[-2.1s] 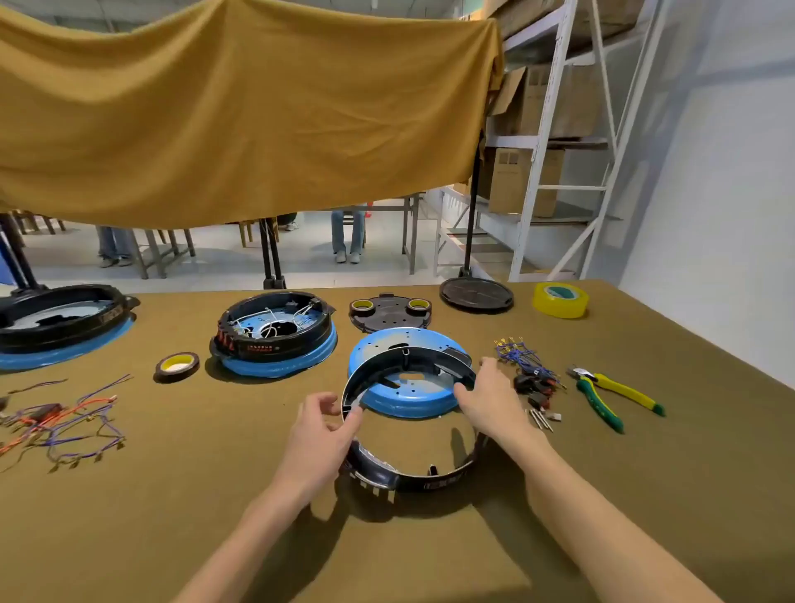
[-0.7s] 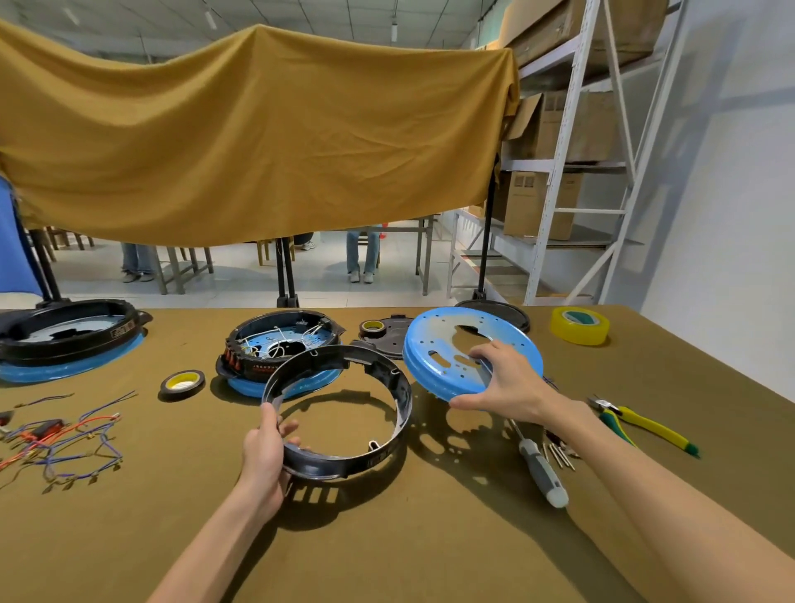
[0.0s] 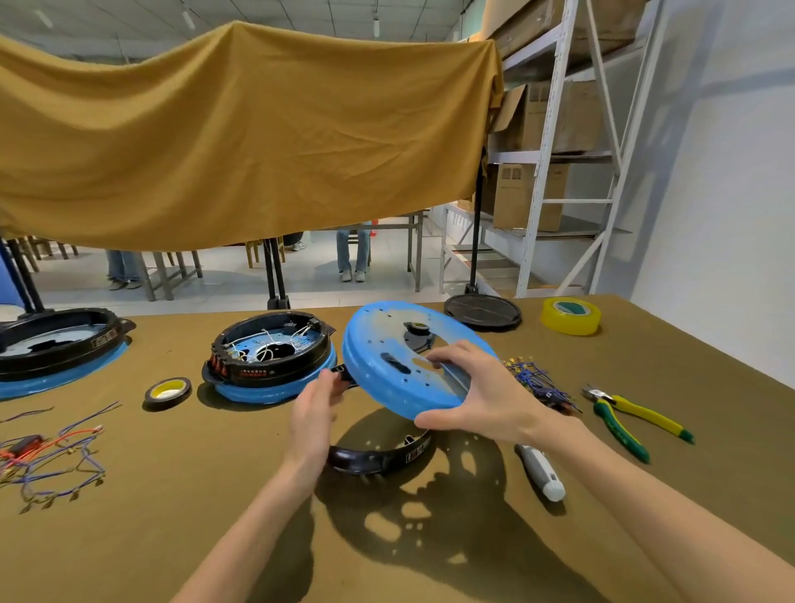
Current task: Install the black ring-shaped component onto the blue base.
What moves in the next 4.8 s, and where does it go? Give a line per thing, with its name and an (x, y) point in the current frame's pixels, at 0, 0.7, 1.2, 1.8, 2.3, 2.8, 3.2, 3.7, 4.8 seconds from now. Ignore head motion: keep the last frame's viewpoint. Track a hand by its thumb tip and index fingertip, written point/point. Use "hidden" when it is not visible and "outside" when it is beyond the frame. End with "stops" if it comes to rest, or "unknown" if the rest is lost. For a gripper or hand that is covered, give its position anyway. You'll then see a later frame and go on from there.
black plastic ring: (376, 438) (359, 413) (359, 413) (359, 413) (365, 419) (385, 366) (386, 397) (415, 410) (398, 394)
blue round base with holes: (419, 361) (441, 321) (436, 383) (412, 355) (490, 377) (456, 419) (412, 427) (408, 435) (408, 435)
left hand: (330, 369)/(348, 373) (404, 377)/(404, 347) (388, 440)/(403, 423) (362, 359)/(373, 356) (381, 459)/(383, 451) (379, 381)/(374, 382) (404, 428)/(401, 418) (421, 421)/(426, 412) (344, 397)/(349, 389)
right hand: (416, 418)/(422, 359) (517, 304)/(477, 315) (497, 362)/(492, 364) (480, 347)/(464, 359) (570, 369)/(556, 380) (532, 384)/(517, 404) (476, 410)/(484, 413) (470, 385)/(464, 371) (474, 379)/(465, 363)

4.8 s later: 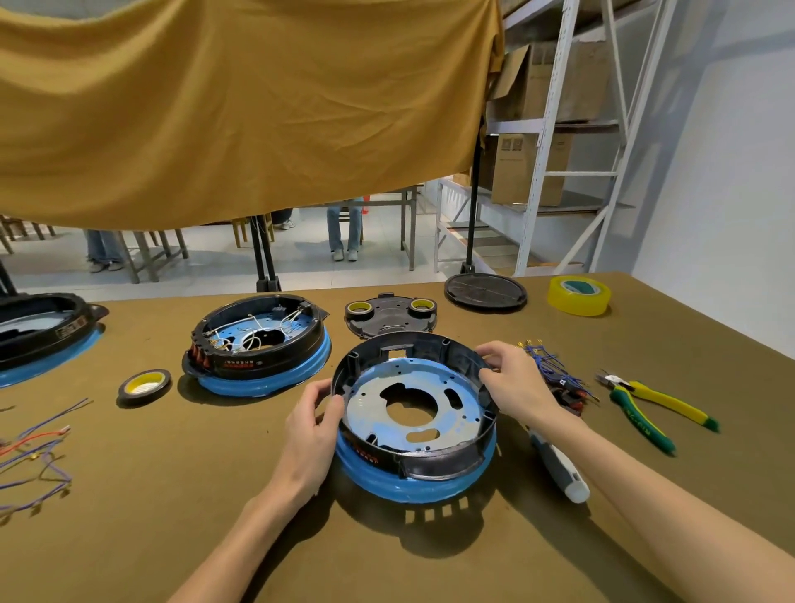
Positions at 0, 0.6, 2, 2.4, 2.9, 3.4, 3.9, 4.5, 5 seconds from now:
black plastic ring: (414, 404) (411, 370) (388, 365) (398, 404) (416, 413) (412, 412) (416, 415) (429, 425) (428, 429)
left hand: (342, 392)/(347, 382) (336, 342)/(352, 345) (438, 407)/(457, 361) (456, 432)/(459, 412) (351, 383)/(349, 368) (349, 394)/(340, 386) (352, 393)/(347, 384) (353, 400)/(350, 397) (348, 395)/(347, 386)
right hand: (484, 368)/(473, 350) (476, 371)/(466, 362) (442, 317)/(464, 310) (463, 383)/(472, 369) (484, 386)/(481, 374) (466, 364)/(464, 360) (475, 367)/(466, 362) (474, 369)/(463, 372) (467, 367)/(464, 375)

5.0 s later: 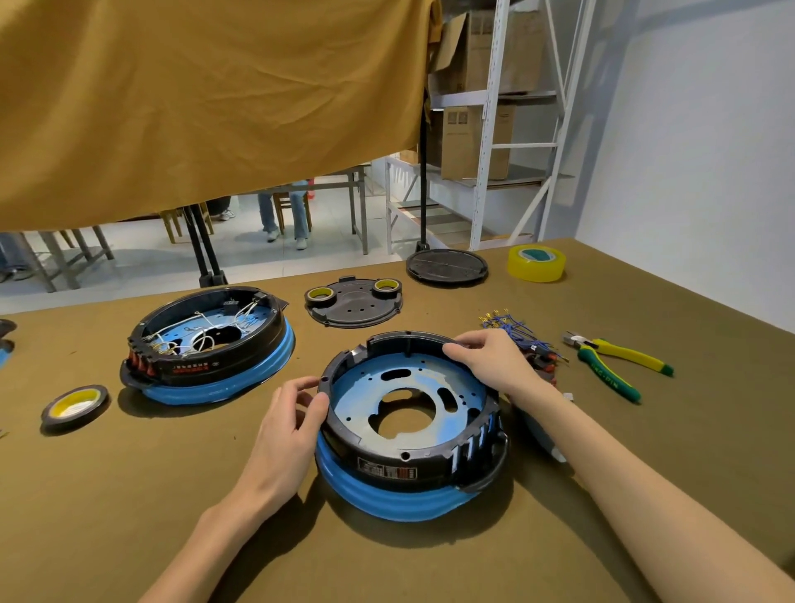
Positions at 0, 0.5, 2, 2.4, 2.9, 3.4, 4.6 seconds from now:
black plastic ring: (410, 410) (406, 408) (411, 411) (409, 408) (405, 408) (407, 421) (404, 432)
left hand: (324, 386)/(320, 376) (352, 348)/(374, 320) (342, 364)/(345, 350) (341, 363)/(344, 350) (337, 358)/(345, 352) (341, 370)/(330, 379) (332, 394)/(321, 401)
right hand: (443, 342)/(440, 351) (431, 330)/(440, 357) (441, 343)/(446, 363) (441, 342)/(441, 360) (440, 342)/(439, 361) (427, 347)/(427, 360) (454, 365)/(434, 358)

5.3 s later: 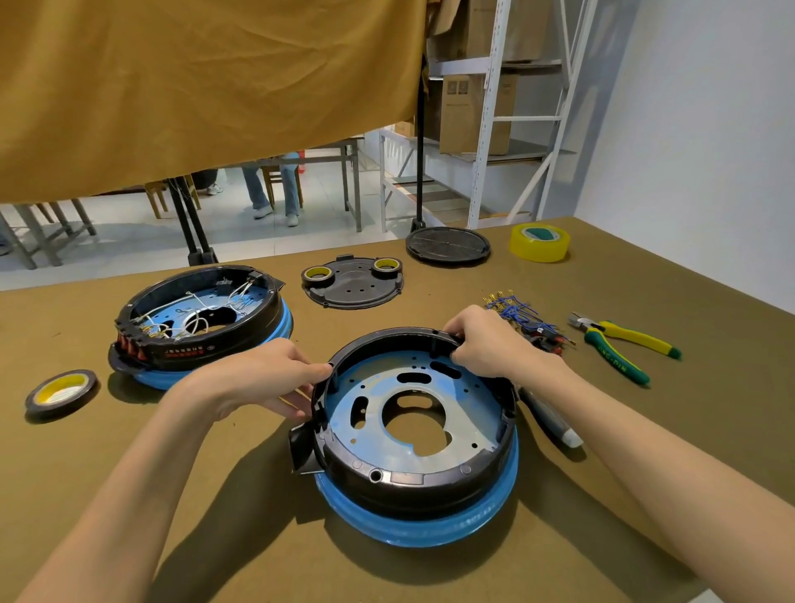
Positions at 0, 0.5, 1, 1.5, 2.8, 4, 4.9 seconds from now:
left hand: (335, 364)/(330, 385) (331, 369)/(327, 390) (331, 370)/(326, 391) (329, 372)/(321, 391) (324, 364)/(331, 344) (379, 340)/(407, 317) (375, 353)/(385, 307)
right hand: (457, 350)/(438, 348) (425, 351)/(425, 347) (415, 347)/(430, 358) (422, 330)/(423, 349) (428, 337)/(430, 353) (424, 384)/(434, 342) (465, 347)/(487, 366)

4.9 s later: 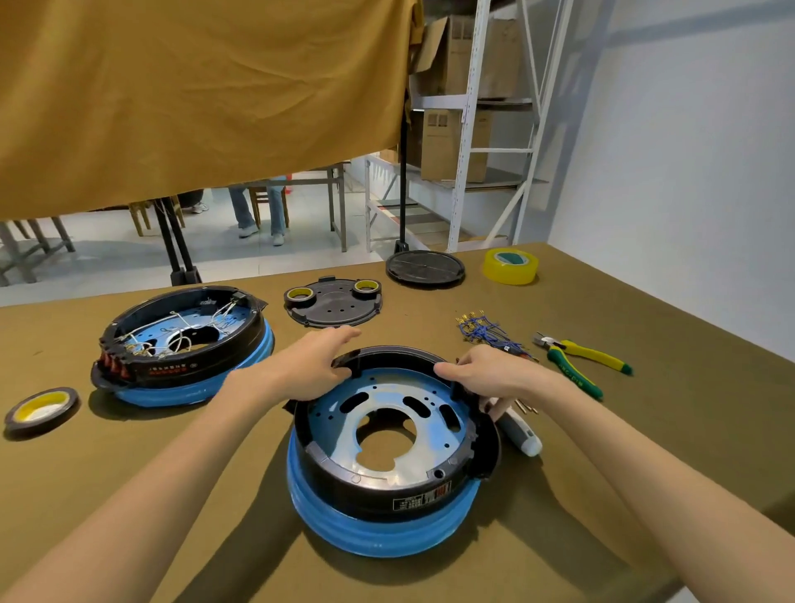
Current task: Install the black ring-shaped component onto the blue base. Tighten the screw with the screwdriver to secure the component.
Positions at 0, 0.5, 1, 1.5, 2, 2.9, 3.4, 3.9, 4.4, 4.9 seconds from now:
black plastic ring: (393, 430) (389, 432) (385, 413) stops
gray and white screwdriver: (518, 430) (518, 430) (518, 430) (548, 390) (579, 398) (551, 383) stops
small silver screw: hidden hidden hidden hidden hidden (468, 359) (450, 368) hidden hidden hidden
left hand: (351, 369)/(361, 327) (320, 383)/(319, 369) (405, 364)/(393, 338) (470, 422)/(451, 387) (471, 418)/(449, 394) (473, 404)/(433, 363) (457, 401)/(438, 372) (459, 402)/(440, 378) (449, 412)/(432, 401) (451, 412)/(433, 395)
right hand: (433, 363)/(455, 382) (440, 374)/(454, 394) (471, 344)/(480, 371) (527, 382)/(528, 379) (548, 384)/(549, 362) (474, 363)/(470, 357) (463, 359)/(451, 365) (446, 364)/(453, 356) (449, 366)/(461, 386) (448, 366)/(455, 385)

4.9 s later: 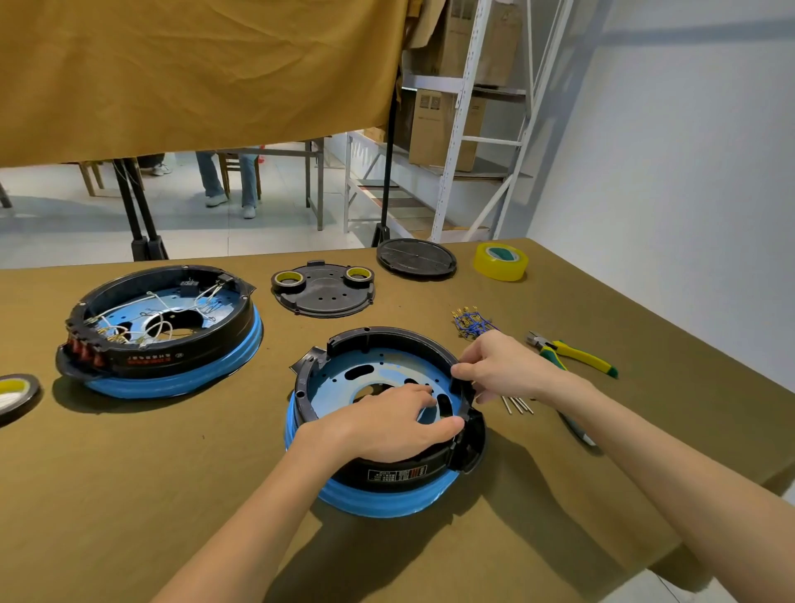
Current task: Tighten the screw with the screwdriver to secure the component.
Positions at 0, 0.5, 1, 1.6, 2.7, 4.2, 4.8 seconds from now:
black plastic ring: (388, 410) (388, 408) (382, 411) (369, 410) (260, 352) (381, 463) (389, 459)
blue round base with holes: (376, 430) (376, 430) (375, 432) (363, 433) (341, 333) (400, 414) (404, 411)
left hand: (462, 416)/(436, 395) (478, 414)/(450, 355) (468, 430)/(459, 359) (453, 433)/(453, 359) (384, 320)/(366, 242) (342, 376)/(335, 389) (342, 376)/(334, 388)
right hand: (453, 366)/(459, 385) (457, 363)/(459, 384) (462, 369)/(461, 400) (447, 364)/(452, 394) (388, 280)/(363, 325) (513, 385)/(514, 387) (508, 390)/(512, 392)

